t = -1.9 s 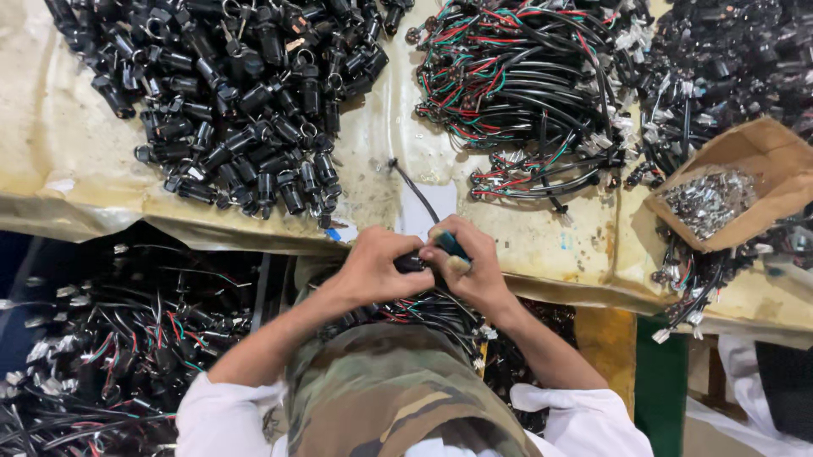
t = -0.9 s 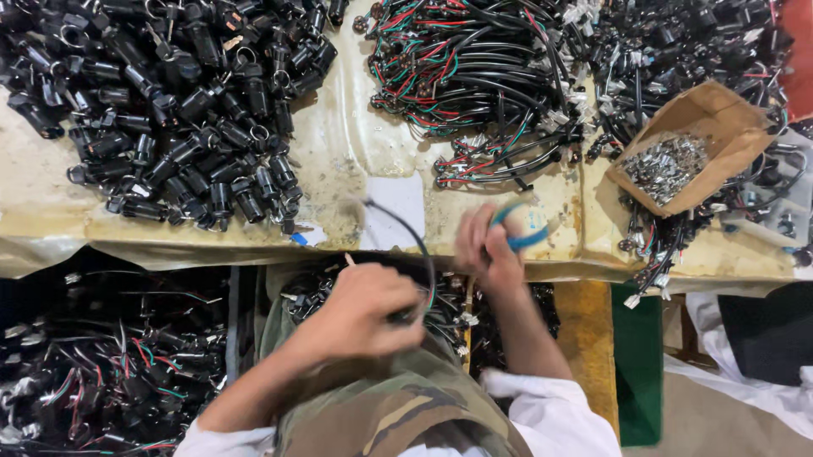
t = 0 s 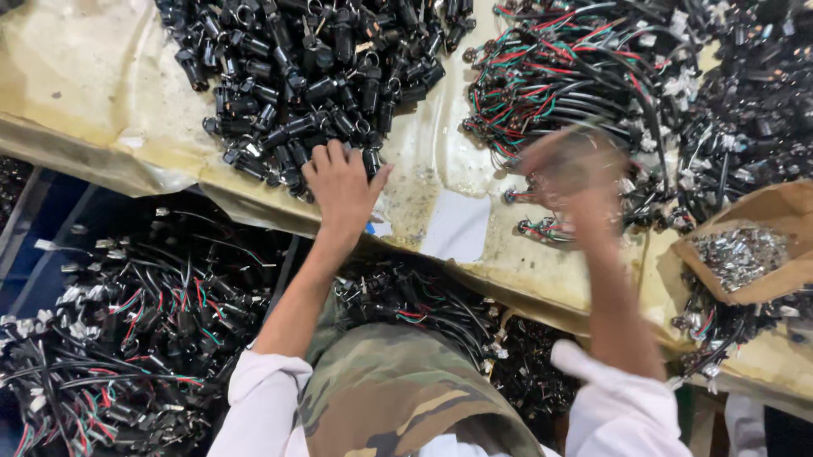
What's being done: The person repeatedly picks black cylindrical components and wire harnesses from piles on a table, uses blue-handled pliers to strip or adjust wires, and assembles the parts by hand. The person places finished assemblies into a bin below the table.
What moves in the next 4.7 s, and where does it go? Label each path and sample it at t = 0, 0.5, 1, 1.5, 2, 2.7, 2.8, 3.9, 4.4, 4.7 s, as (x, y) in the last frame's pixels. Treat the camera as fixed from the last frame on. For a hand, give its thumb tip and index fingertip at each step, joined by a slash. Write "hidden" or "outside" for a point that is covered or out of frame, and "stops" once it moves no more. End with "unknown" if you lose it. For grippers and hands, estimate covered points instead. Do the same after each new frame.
blue-handled pliers: (578, 146) (445, 246) (494, 293) (570, 321) (585, 212) (486, 220) (485, 218) (457, 253) (509, 283) (507, 294)
black cylindrical key switch: (368, 165) (423, 204) (443, 298) (460, 335) (414, 334) hidden hidden hidden hidden hidden
black wire harness: hidden (493, 193) (458, 214) (469, 256) (477, 341) hidden hidden hidden hidden hidden
black cylindrical key switch: hidden hidden hidden hidden hidden (389, 119) (391, 122) (424, 200) (448, 281) (452, 301)
black wire harness: hidden hidden hidden hidden hidden (543, 192) (539, 191) (498, 177) (486, 204) (451, 230)
left hand: (390, 168)/(362, 159) (417, 188)/(439, 174) (449, 322)/(460, 302) (468, 348)/(457, 329) (419, 356)/(437, 340) (385, 147)/(391, 134) (388, 137)/(400, 124) (431, 182)/(438, 197) (459, 309)/(460, 294) (459, 324)/(460, 305)
right hand: (525, 187)/(531, 154) (453, 258)/(450, 235) (486, 307)/(479, 293) (613, 352)/(545, 333) (553, 202)/(557, 209) (489, 232)/(492, 207) (489, 232)/(492, 209) (461, 262)/(461, 240) (479, 293)/(485, 279) (480, 300)/(479, 290)

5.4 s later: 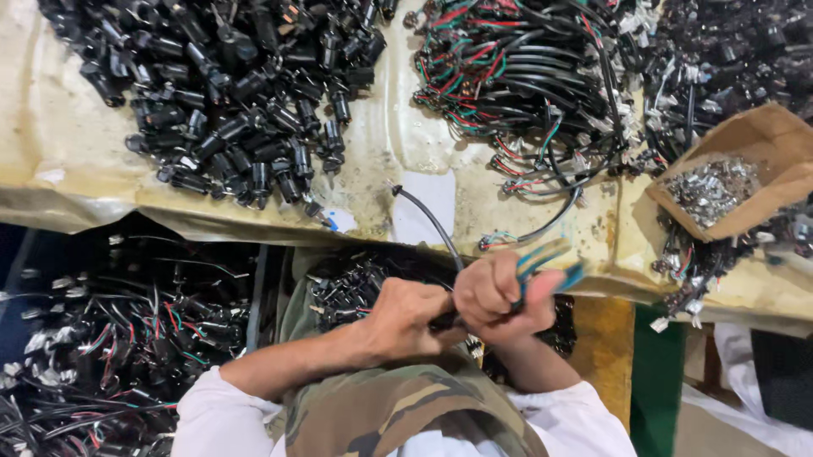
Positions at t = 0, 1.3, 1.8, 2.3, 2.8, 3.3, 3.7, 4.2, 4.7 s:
blue-handled pliers: (533, 277) (470, 195) (417, 211) (430, 211) (439, 204) (440, 214) (611, 282) (523, 208) (546, 229)
black cylindrical key switch: hidden (327, 89) (372, 162) (365, 183) (395, 194) (401, 199) (404, 232) stops
black wire harness: hidden (514, 167) (485, 174) (487, 179) (475, 183) (503, 187) (540, 192) (456, 184) (457, 190)
left hand: (458, 333)/(439, 315) (345, 102)/(329, 81) (351, 141)/(390, 167) (357, 165)/(377, 181) (384, 177)/(396, 183) (403, 204)/(413, 185) (429, 253)/(436, 224) (423, 244)/(421, 225) (426, 252)/(425, 233)
right hand: (566, 279)/(516, 301) (442, 199)/(449, 186) (412, 233)/(412, 198) (417, 217)/(427, 201) (409, 212)/(413, 204) (417, 212)/(424, 208) (525, 284)/(529, 274) (474, 228)/(485, 214) (481, 241)/(499, 228)

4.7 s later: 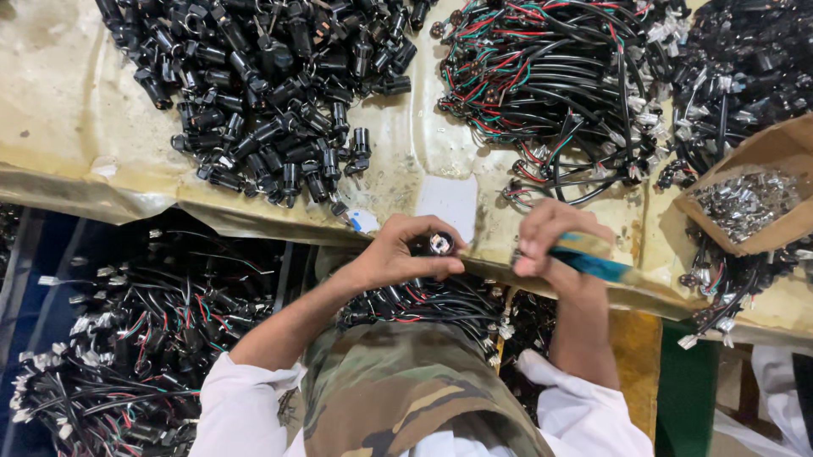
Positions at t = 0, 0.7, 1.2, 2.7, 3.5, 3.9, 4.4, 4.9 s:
blue-handled pliers: (578, 258) (508, 278) (564, 308) (473, 219) (561, 319) (592, 199) (651, 163) (452, 214)
black cylindrical key switch: (434, 244) (429, 281) (458, 316) hidden hidden hidden hidden hidden
black wire harness: (491, 212) (491, 219) (492, 243) hidden hidden hidden hidden hidden
black cylindrical key switch: hidden hidden hidden (410, 236) (459, 334) (410, 314) hidden hidden
black wire harness: hidden hidden hidden (510, 192) (516, 264) (473, 327) hidden hidden
black cylindrical key switch: (395, 85) (395, 85) (395, 85) (395, 85) (395, 85) (395, 85) (395, 85) (408, 148)
black wire harness: hidden hidden hidden hidden hidden hidden (613, 100) (507, 161)
left hand: (456, 269)/(456, 251) (447, 294)/(443, 278) (460, 337)/(463, 321) (433, 250)/(441, 225) (474, 353)/(468, 331) (424, 340)/(441, 328) (410, 194)/(416, 184) (422, 165)/(405, 137)
right hand: (512, 264)/(531, 252) (456, 280)/(478, 276) (562, 317)/(529, 311) (451, 231)/(463, 222) (591, 334)/(528, 334) (594, 192)/(560, 206) (646, 138)/(630, 144) (455, 228)/(459, 204)

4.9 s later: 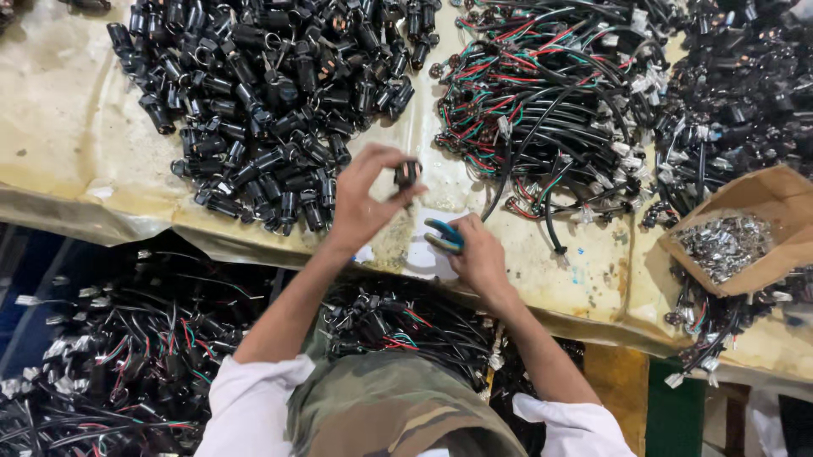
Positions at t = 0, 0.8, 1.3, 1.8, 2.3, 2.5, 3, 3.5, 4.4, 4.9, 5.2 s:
blue-handled pliers: (446, 237) (522, 310) (570, 312) (575, 272) (545, 201) (684, 113) (443, 232) (462, 230) (463, 266) (444, 239) (440, 240)
black cylindrical key switch: (406, 175) (445, 297) (452, 322) (432, 336) hidden hidden hidden hidden hidden hidden hidden
black wire harness: (499, 188) (498, 226) (456, 259) (468, 288) (445, 323) hidden hidden hidden hidden hidden hidden
black cylindrical key switch: hidden hidden hidden hidden hidden hidden hidden (399, 196) (424, 263) (393, 245) (393, 260)
black wire harness: hidden hidden hidden hidden hidden hidden (497, 204) (518, 206) (473, 215) (489, 191) (484, 190)
left hand: (419, 191)/(403, 165) (463, 317)/(459, 298) (462, 338)/(462, 315) (443, 355)/(453, 335) (398, 353)/(421, 336) (402, 353)/(423, 332) (350, 135)/(323, 134) (409, 212)/(399, 186) (443, 257)/(438, 236) (422, 247)/(415, 226) (417, 271)/(411, 245)
right hand: (449, 251)/(453, 228) (484, 304)/(492, 289) (552, 339)/(518, 323) (585, 255)/(554, 265) (566, 199)/(557, 186) (645, 137)/(653, 121) (454, 246)/(452, 227) (446, 244)/(453, 235) (455, 242)/(446, 238) (459, 245)/(453, 226) (454, 248)/(446, 225)

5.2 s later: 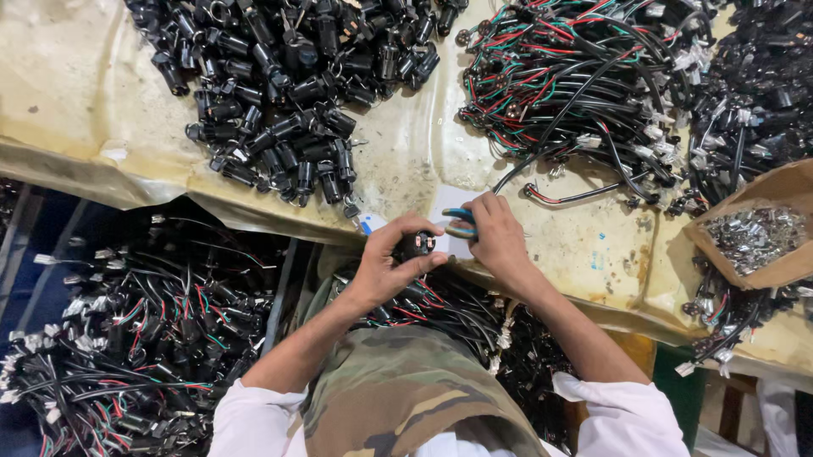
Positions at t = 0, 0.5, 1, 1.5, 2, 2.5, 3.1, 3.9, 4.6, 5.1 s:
blue-handled pliers: (461, 223) (502, 220) (493, 275) (569, 316) (565, 276) (635, 211) (480, 221) (523, 294) (576, 313) (607, 69)
black cylindrical key switch: (417, 245) (425, 234) (433, 283) (464, 351) (457, 317) hidden hidden hidden hidden hidden
black wire harness: (513, 174) (525, 181) (436, 222) (462, 264) (444, 245) hidden hidden hidden hidden hidden
black cylindrical key switch: hidden hidden hidden hidden hidden hidden (428, 208) (462, 297) (470, 330) (424, 325)
black wire harness: hidden hidden hidden hidden hidden hidden (560, 224) (492, 272) (492, 245) (480, 335)
left hand: (441, 258)/(436, 231) (432, 237)/(439, 234) (453, 309)/(457, 290) (482, 367)/(474, 346) (463, 346)/(467, 317) (388, 208)/(375, 188) (426, 219)/(437, 190) (482, 318)/(484, 300) (486, 349)/(481, 331) (438, 348)/(454, 336)
right hand: (475, 233)/(469, 209) (479, 228)/(485, 218) (455, 272)/(462, 270) (594, 325)/(543, 335) (571, 269)/(539, 282) (613, 189)/(616, 194) (482, 239)/(489, 218) (494, 298)/(498, 288) (594, 323)/(542, 331) (576, 71)/(607, 86)

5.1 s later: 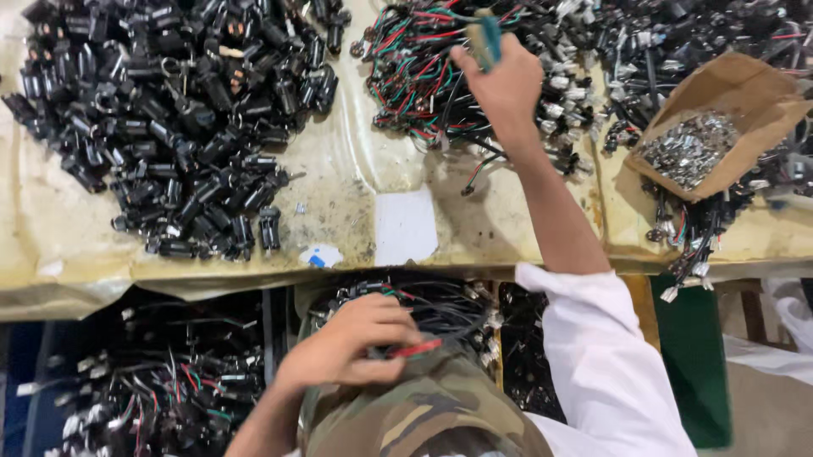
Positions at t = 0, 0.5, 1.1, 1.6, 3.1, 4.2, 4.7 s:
blue-handled pliers: (485, 42) (597, 46) (466, 139) (450, 180) (509, 280) (387, 133) (485, 192)
bunch of black wire harnesses: (470, 89) (470, 89) (499, 80) (502, 99) (482, 98) stops
left hand: (400, 367)/(413, 350) (382, 361)/(406, 334) (475, 89)/(514, 37) (516, 70)/(531, 52) (419, 344)/(418, 278) (413, 350)/(427, 316) (346, 79)/(311, 44)
right hand: (458, 53)/(493, 57) (569, 54)/(587, 54) (478, 154)/(477, 124) (446, 182)/(458, 164) (491, 265)/(492, 270) (381, 141)/(388, 124) (426, 222)/(428, 210)

